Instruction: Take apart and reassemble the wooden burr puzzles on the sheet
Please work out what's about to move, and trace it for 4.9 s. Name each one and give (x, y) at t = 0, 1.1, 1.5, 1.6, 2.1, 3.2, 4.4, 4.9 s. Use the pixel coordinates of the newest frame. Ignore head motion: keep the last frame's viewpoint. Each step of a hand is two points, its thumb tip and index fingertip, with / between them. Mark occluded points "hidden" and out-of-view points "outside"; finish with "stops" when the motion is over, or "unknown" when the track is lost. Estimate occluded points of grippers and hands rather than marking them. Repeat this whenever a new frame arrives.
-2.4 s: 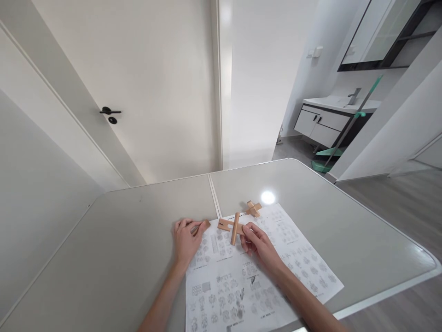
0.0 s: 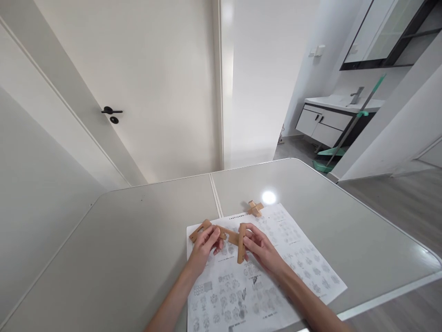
brown notched wooden slat: (228, 235) (223, 253) (223, 253) (222, 251) (211, 251) (201, 235) (196, 236) (196, 236)
brown slotted wooden slat: (242, 243) (234, 250) (232, 252) (232, 252) (219, 257) (207, 239) (195, 246) (195, 246)
pale notched wooden block: (255, 209) (255, 209) (255, 209) (255, 209) (255, 209) (255, 209) (222, 237) (222, 238)
pale notched wooden block: (255, 209) (255, 209) (255, 209) (255, 209) (255, 209) (255, 209) (225, 235) (224, 236)
pale notched wooden block: (256, 208) (256, 208) (256, 208) (256, 208) (256, 208) (256, 208) (227, 237) (226, 238)
left hand: (219, 228)/(221, 239) (222, 234)/(219, 241) (222, 235)/(218, 237) (215, 230)/(215, 231) (193, 224)/(198, 221) (215, 243)/(218, 223) (230, 245)/(225, 223) (229, 244)/(225, 225)
right hand: (244, 237)/(239, 235) (235, 244)/(231, 231) (233, 246)/(229, 236) (232, 246)/(228, 237) (226, 259)/(219, 253) (265, 205)/(266, 200) (230, 242)/(229, 245) (230, 242)/(233, 249)

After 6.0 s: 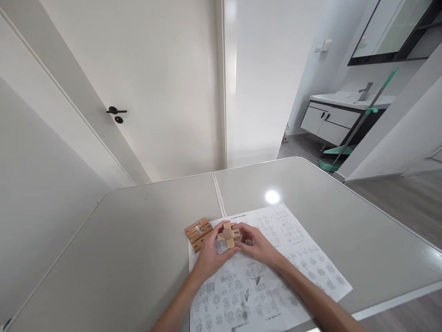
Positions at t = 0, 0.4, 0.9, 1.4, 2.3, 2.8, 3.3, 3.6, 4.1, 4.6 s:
pale notched wooden block: (229, 235) (229, 238) (231, 243) (230, 241) (235, 240) (232, 235) (218, 228) (226, 241) (218, 233) (217, 232)
pale notched wooden block: (228, 235) (228, 238) (228, 243) (229, 241) (235, 238) (233, 233) (240, 221) (242, 217) (240, 220) (234, 230)
pale notched wooden block: (231, 235) (231, 238) (233, 243) (233, 240) (237, 239) (235, 236) (243, 220) (245, 217) (242, 219) (237, 231)
left hand: (238, 247)/(230, 222) (239, 252)/(232, 225) (242, 261)/(236, 229) (240, 258)/(236, 228) (245, 259)/(237, 225) (239, 244)/(235, 229) (225, 235)/(220, 220) (228, 252)/(228, 234) (218, 241)/(218, 222) (228, 239)/(226, 226)
right hand: (233, 241)/(232, 236) (236, 238)/(230, 239) (235, 246)/(232, 244) (237, 244)/(233, 250) (240, 227)/(242, 247) (242, 226)/(243, 246) (250, 216)/(247, 233) (253, 213)/(250, 230) (250, 215)/(246, 233) (242, 224)/(242, 242)

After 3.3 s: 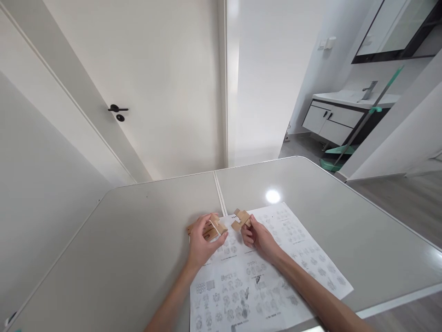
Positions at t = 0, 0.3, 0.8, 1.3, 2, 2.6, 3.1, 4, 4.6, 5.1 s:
brown notched wooden slat: (191, 228) (191, 228) (191, 228) (191, 228) (191, 228) (191, 228) (191, 228) (191, 228) (191, 228) (211, 210)
brown notched wooden slat: (207, 229) (207, 229) (207, 229) (207, 229) (207, 229) (207, 229) (207, 229) (207, 229) (207, 229) (212, 220)
pale notched wooden block: (218, 226) (227, 239) (218, 231) stops
pale notched wooden block: (240, 219) (242, 216) (240, 218) (234, 228) (231, 230) (221, 234) stops
pale notched wooden block: (243, 219) (245, 215) (242, 218) (237, 229) (234, 223) (238, 215) (231, 238) (223, 240) stops
left hand: (225, 234)/(220, 218) (228, 251)/(228, 232) (218, 240)/(218, 220) (228, 237)/(226, 224) (232, 237)/(227, 255) (223, 240)/(215, 252) (216, 240)/(206, 252) (201, 242)/(191, 219) (199, 241)/(195, 226) (198, 246)/(192, 232)
right hand: (251, 214)/(248, 231) (254, 212)/(250, 228) (250, 214)/(246, 231) (242, 222)/(242, 240) (236, 230)/(239, 231) (242, 221)/(243, 224) (236, 239)/(231, 236) (286, 273)/(278, 263) (291, 269)/(282, 262) (290, 268)/(283, 265)

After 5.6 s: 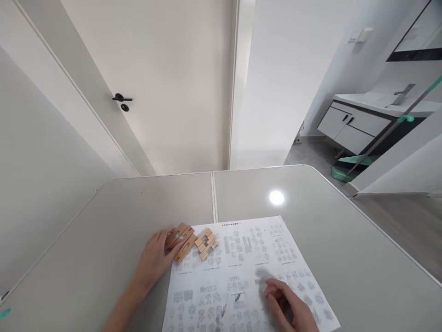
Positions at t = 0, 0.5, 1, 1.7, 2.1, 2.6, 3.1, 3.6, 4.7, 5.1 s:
brown notched wooden slat: (176, 231) (177, 228) (177, 230) (184, 225) (215, 247) (228, 259) (239, 238) (248, 234) (244, 231) (245, 229)
brown notched wooden slat: (182, 239) (181, 238) (181, 238) (186, 230) (214, 262) (218, 263) (231, 241) (245, 238) (228, 236) (229, 235)
brown slotted wooden slat: (186, 248) (186, 248) (186, 248) (186, 248) (186, 248) (186, 248) (184, 243) (228, 242) (209, 232) (215, 231)
left hand: (179, 242)/(175, 230) (176, 244)/(177, 231) (177, 246)/(176, 233) (189, 237)/(185, 239) (222, 248)/(215, 252) (213, 252)/(217, 259) (185, 244)/(181, 252) (233, 240)/(235, 248) (217, 228)/(217, 239) (217, 230)/(225, 237)

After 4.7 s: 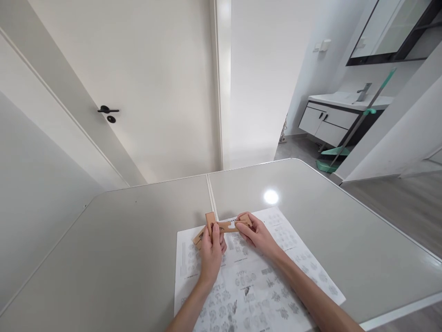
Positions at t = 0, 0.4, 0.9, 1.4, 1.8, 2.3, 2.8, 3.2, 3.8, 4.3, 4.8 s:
brown notched wooden slat: (244, 220) (246, 219) (242, 222) (241, 225) (241, 227) stops
brown notched wooden slat: (230, 226) (231, 225) (228, 225) (222, 225) (221, 225) stops
brown slotted wooden slat: (211, 225) (216, 223) (216, 221) (221, 223) (224, 225) stops
left hand: (218, 224)/(219, 236) (218, 226)/(227, 233) (216, 224)/(217, 211) (220, 225)/(225, 217) stops
right hand: (238, 221)/(238, 224) (238, 222)/(239, 226) (236, 224)/(236, 228) (232, 230)/(237, 235) (231, 231)/(237, 236) stops

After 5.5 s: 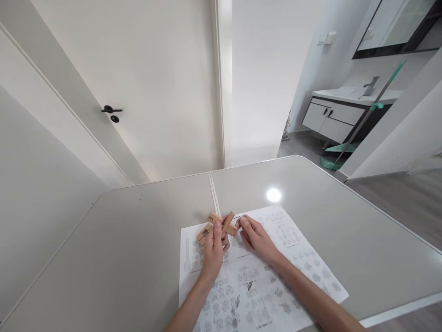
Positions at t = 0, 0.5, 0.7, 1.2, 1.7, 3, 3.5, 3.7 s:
brown notched wooden slat: (249, 227) (253, 228) (246, 225) (241, 226) (234, 232) (235, 231) (259, 200) (266, 202)
brown notched wooden slat: (222, 224) (231, 229) (231, 230) (231, 230) (231, 231) (236, 234) (258, 199) (265, 201)
brown slotted wooden slat: (227, 223) (236, 229) (235, 230) (234, 232) (228, 237) (231, 232) (259, 201) (265, 203)
left hand: (221, 222)/(230, 218) (229, 225)/(239, 225) (229, 225)/(240, 228) (230, 226)/(236, 235) (225, 223)/(230, 233) unknown
right hand: (242, 219)/(238, 232) (249, 212)/(245, 214) (250, 212)/(244, 212) (246, 215)/(242, 218) (240, 225)/(235, 224) (240, 228)/(235, 231) (262, 204)/(263, 211) (268, 204)/(271, 211)

